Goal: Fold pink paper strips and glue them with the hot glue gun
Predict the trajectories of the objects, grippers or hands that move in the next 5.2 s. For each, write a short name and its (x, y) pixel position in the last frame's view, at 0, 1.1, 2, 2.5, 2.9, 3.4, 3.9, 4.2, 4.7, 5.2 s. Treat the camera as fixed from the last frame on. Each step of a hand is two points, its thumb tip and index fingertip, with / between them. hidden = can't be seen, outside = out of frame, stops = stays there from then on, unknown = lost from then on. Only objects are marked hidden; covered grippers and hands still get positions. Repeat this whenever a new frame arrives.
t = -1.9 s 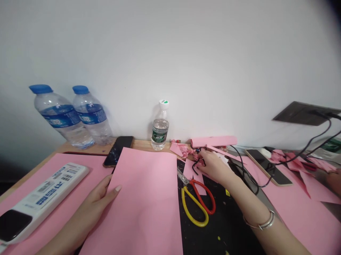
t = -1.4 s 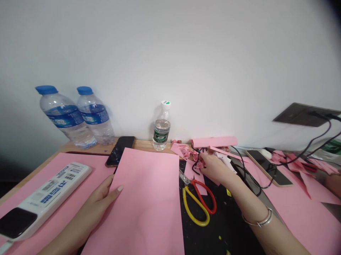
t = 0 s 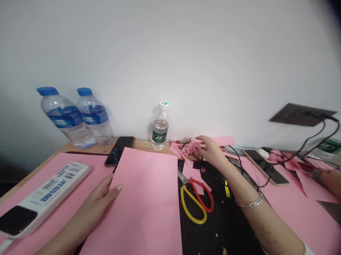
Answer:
large pink paper sheet: (143, 202) hidden (155, 207) (162, 209) (169, 215) (178, 223) (172, 229) (172, 232) (170, 229) (170, 224)
red and yellow scissors: (191, 191) (191, 190) (215, 184) stops
right hand: (200, 146)/(195, 139) (200, 199)/(194, 189) (212, 181)/(212, 170) (188, 164)/(196, 165) (193, 176)/(197, 172) (196, 184)/(194, 175) (196, 188)/(194, 181) (199, 187)/(199, 181) outside (193, 175)/(188, 166)

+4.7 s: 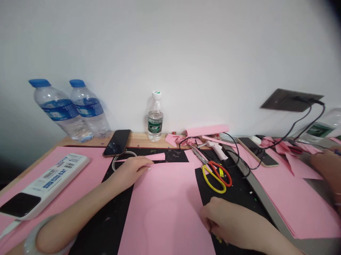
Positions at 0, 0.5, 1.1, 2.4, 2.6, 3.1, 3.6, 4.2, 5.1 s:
large pink paper sheet: (167, 207) (167, 203) (165, 206) (170, 202) (171, 203) (173, 202) (172, 200) stops
left hand: (150, 166)/(155, 167) (150, 166)/(156, 166) (151, 169)/(154, 173) (150, 165)/(154, 167) (151, 167)/(156, 168) (147, 177)/(159, 171) (149, 180)/(159, 171) (152, 180)/(164, 171) (162, 187)/(164, 170)
right hand: (219, 226)/(211, 233) (188, 160)/(183, 153) (180, 170)/(181, 174) (185, 169)/(175, 164) (187, 169)/(176, 165) (181, 171)/(174, 167) (181, 175)/(171, 167) (181, 175)/(170, 167) (180, 179)/(171, 165)

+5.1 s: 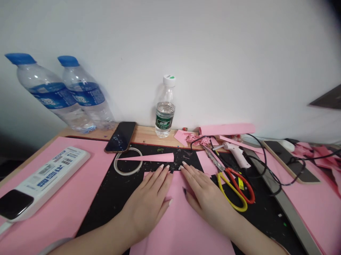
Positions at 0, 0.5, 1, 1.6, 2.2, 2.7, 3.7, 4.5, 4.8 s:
left hand: (169, 196)/(173, 175) (171, 194)/(174, 175) (172, 194)/(173, 177) (171, 194)/(174, 177) (170, 195)/(175, 179) (171, 196)/(175, 180) (165, 201)/(163, 176) (155, 172)/(153, 177) (157, 173)/(159, 173)
right hand: (191, 188)/(181, 170) (190, 188)/(179, 175) (189, 189)/(179, 176) (190, 189)/(177, 175) (184, 197)/(182, 172) (186, 196)/(183, 172) (188, 194)/(190, 171) (201, 173)/(200, 175) (203, 174)/(202, 178)

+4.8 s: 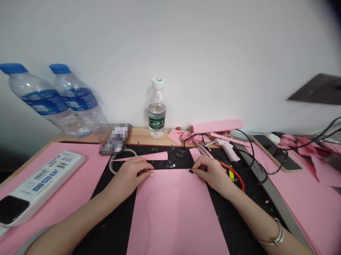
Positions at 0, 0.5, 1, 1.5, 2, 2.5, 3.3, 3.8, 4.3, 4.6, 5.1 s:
left hand: (151, 171)/(153, 171) (152, 168)/(155, 170) (154, 168)/(157, 170) (153, 166)/(158, 168) (153, 173)/(160, 171) (148, 180)/(162, 176) (162, 191)/(167, 174) (143, 187)/(148, 175) (147, 166)/(146, 173) (150, 169)/(152, 169) (149, 160)/(153, 166)
right hand: (195, 169)/(194, 173) (190, 168)/(187, 169) (192, 165)/(188, 166) (189, 167)/(182, 165) (188, 170)/(180, 168) (191, 177)/(177, 170) (179, 193)/(174, 172) (199, 179)/(195, 169) (192, 171)/(197, 171) (192, 172)/(198, 171) (193, 162)/(189, 166)

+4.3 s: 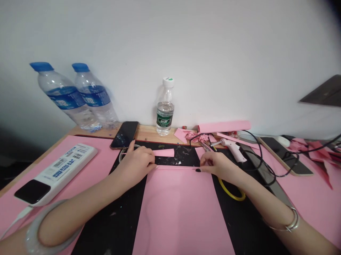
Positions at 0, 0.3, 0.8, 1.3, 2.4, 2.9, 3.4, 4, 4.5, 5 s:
large pink paper sheet: (181, 209) (181, 208) (179, 204) (180, 205) (180, 204) (180, 204) (180, 206) (178, 204) stops
left hand: (155, 162)/(153, 168) (157, 165)/(159, 165) (156, 156)/(160, 161) (150, 168)/(161, 167) (172, 185)/(176, 168) (172, 184)/(176, 166) (159, 183)/(160, 164) (147, 162)/(154, 162) (146, 166)/(154, 162) (166, 181)/(172, 165)
right hand: (198, 169)/(203, 169) (198, 170)/(204, 169) (199, 160)/(195, 164) (203, 169)/(194, 165) (181, 183)/(179, 163) (181, 182)/(176, 163) (194, 180)/(195, 163) (201, 166)/(196, 165) (194, 174)/(184, 164) (173, 182)/(173, 161)

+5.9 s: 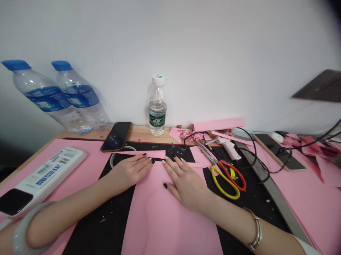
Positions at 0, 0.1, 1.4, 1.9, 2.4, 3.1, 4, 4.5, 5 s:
left hand: (144, 166)/(153, 165) (143, 167)/(153, 165) (150, 160)/(144, 167) (149, 158)/(150, 162) (143, 162)/(153, 162) (146, 160)/(152, 161) (161, 173)/(165, 161) (149, 161)/(150, 166) (150, 157)/(152, 158)
right hand: (167, 183)/(163, 163) (167, 183)/(163, 163) (194, 163)/(200, 167) (197, 159)/(196, 165) (204, 166)/(192, 162) (198, 164)/(187, 158) (177, 180)/(179, 158) (197, 161)/(196, 167) (196, 161)/(196, 161)

